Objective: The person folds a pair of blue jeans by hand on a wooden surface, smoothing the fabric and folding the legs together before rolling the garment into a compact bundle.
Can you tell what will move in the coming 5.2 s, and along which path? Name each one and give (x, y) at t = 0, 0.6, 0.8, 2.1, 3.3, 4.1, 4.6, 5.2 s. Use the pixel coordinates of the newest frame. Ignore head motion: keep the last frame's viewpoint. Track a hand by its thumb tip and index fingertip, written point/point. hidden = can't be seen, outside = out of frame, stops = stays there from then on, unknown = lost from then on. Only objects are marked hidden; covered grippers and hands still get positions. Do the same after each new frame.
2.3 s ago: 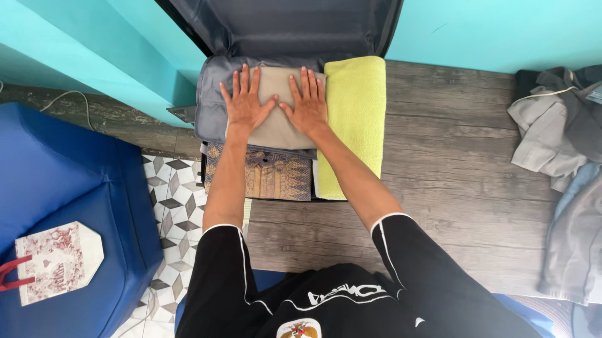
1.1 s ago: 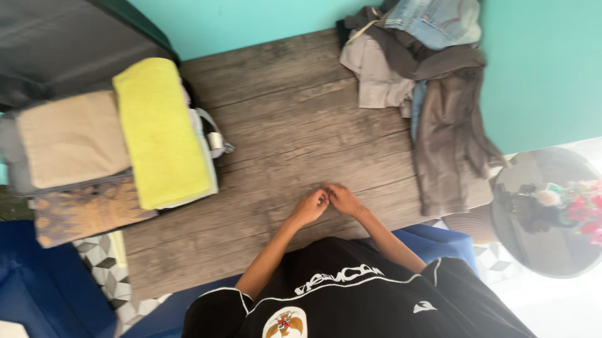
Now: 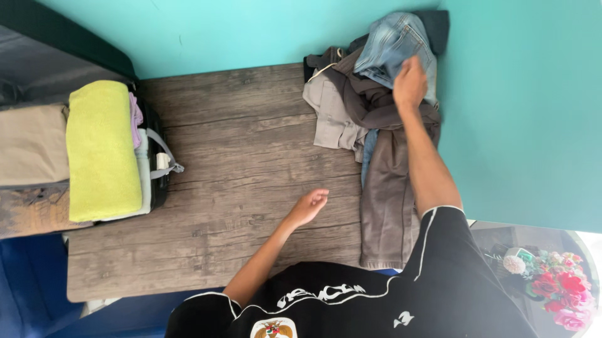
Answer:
light blue ripped jeans: (395, 56) (327, 121) (286, 150) (287, 210) (293, 209) (280, 218) (286, 216) (260, 199)
dark gray-brown trousers: (390, 155) (390, 155) (390, 155) (331, 142) hidden (367, 118) stops
left hand: (326, 199)/(327, 192) (273, 91)/(253, 68) (196, 124)/(174, 109) (285, 227)/(276, 194) (312, 236)/(310, 221) (258, 216)/(245, 200) (268, 253)/(263, 223) (235, 204)/(238, 200)
right hand: (407, 62)/(407, 62) (367, 140)/(363, 136) (344, 177)/(348, 167) (315, 198)/(320, 187) unknown

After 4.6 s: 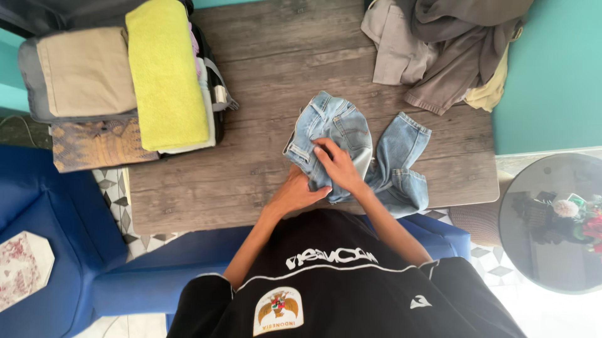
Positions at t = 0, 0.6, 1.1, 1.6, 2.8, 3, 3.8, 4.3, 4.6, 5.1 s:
light blue ripped jeans: (353, 155) (338, 131) (334, 134) (321, 103) (329, 117) (328, 111) (317, 109) (308, 113) (315, 113) (315, 113)
left hand: (328, 193)/(321, 165) (285, 148)/(284, 146) (265, 110)/(267, 103) (297, 144)/(280, 118) (290, 132)/(272, 130) (290, 128)/(290, 129) (320, 160)/(314, 143) (307, 183)/(297, 180) (338, 153)/(332, 132) (352, 164)/(349, 153)
right hand: (312, 155)/(313, 140) (399, 119)/(383, 104) (404, 122)/(403, 104) (392, 139)/(382, 136) (349, 157)/(344, 151) (339, 171)/(336, 162) (367, 143)/(374, 128) (372, 180)/(375, 183) (368, 143)/(372, 129) (373, 156)/(376, 149)

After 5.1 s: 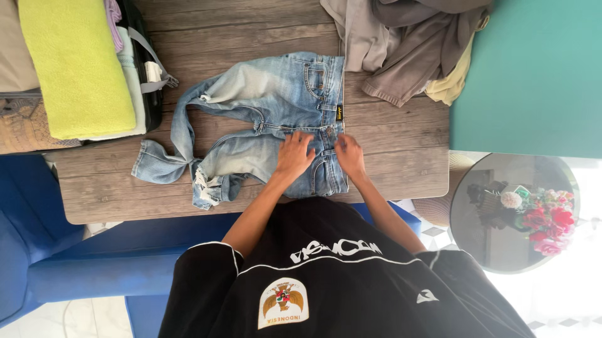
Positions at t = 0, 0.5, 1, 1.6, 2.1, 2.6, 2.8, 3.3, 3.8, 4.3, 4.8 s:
light blue ripped jeans: (263, 127) (265, 124) (285, 120) (301, 128) (322, 115) (323, 95) (322, 100) (324, 102) (328, 93) (313, 99) (330, 96)
left hand: (313, 152)/(310, 140) (316, 132)/(317, 122) (304, 134)/(305, 120) (303, 84)/(299, 67) (270, 104)/(265, 81) (280, 131)/(268, 109) (266, 164)/(245, 138) (229, 145)/(215, 122) (350, 94)/(342, 73) (320, 99)/(324, 74) (314, 87)/(313, 65)
right hand: (335, 143)/(339, 135) (336, 124)/(343, 123) (361, 99)/(367, 89) (370, 97)/(368, 100) (425, 45)/(429, 35) (350, 138)/(354, 122) (336, 158)/(339, 139) (365, 129)/(369, 117) (415, 92)/(459, 63) (413, 106)/(431, 64) (466, 89)/(485, 66)

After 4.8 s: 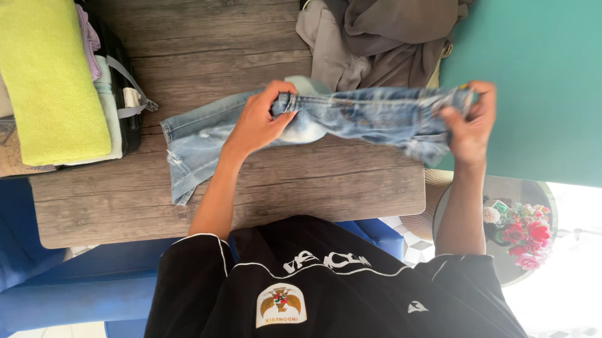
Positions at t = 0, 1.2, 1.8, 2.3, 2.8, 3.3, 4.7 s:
light blue ripped jeans: (310, 115) (318, 108) (323, 111) (309, 113) (296, 118) stops
left hand: (293, 107)/(291, 87) (243, 144)/(225, 130) (211, 151)/(210, 154) (179, 148)/(175, 146) (139, 153)/(123, 145) (244, 141)/(230, 135) (238, 143)/(229, 116)
right hand: (434, 109)/(451, 89) (314, 143)/(313, 123) (240, 191)/(225, 179) (256, 164)/(261, 152) (360, 95)/(381, 89) (245, 156)/(242, 131) (304, 99)/(311, 90)

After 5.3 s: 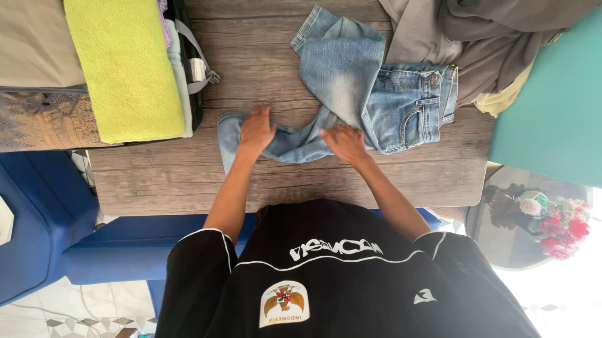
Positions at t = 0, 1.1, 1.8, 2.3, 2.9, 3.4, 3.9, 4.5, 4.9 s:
light blue ripped jeans: (348, 105) (361, 109) (353, 119) (348, 121) (348, 121) (348, 121) (348, 121) (359, 123) (347, 124)
left hand: (282, 129)/(274, 113) (268, 142)/(259, 137) (234, 170)/(225, 157) (199, 180)/(193, 173) (228, 170)/(203, 147) (258, 153)/(255, 138) (305, 134)/(297, 120) (377, 37)/(368, 36) (350, 55)/(342, 50)
right hand: (322, 136)/(328, 130) (320, 132)/(329, 109) (288, 149)/(291, 132) (286, 152)/(294, 130) (271, 158)/(284, 129) (347, 140)/(351, 125) (377, 127)/(389, 112) (381, 99)/(403, 79) (363, 103)/(357, 99)

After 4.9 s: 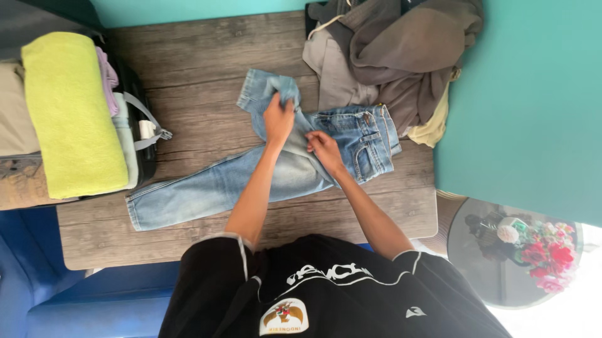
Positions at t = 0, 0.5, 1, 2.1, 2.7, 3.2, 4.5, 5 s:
light blue ripped jeans: (292, 160) (279, 165) (288, 161) (274, 168) (288, 164) (283, 166) stops
left hand: (291, 102)/(285, 99) (254, 202)/(232, 193) (276, 144)/(268, 133) (187, 230)/(177, 210) (154, 197)/(143, 192) (159, 198)/(152, 196) (262, 188)/(253, 165) (317, 115)/(305, 99)
right hand: (310, 140)/(305, 138) (305, 168)/(305, 161) (288, 168)/(285, 156) (238, 168)/(236, 163) (253, 172)/(249, 158) (269, 143)/(269, 135) (343, 145)/(353, 131) (381, 160)/(407, 141)

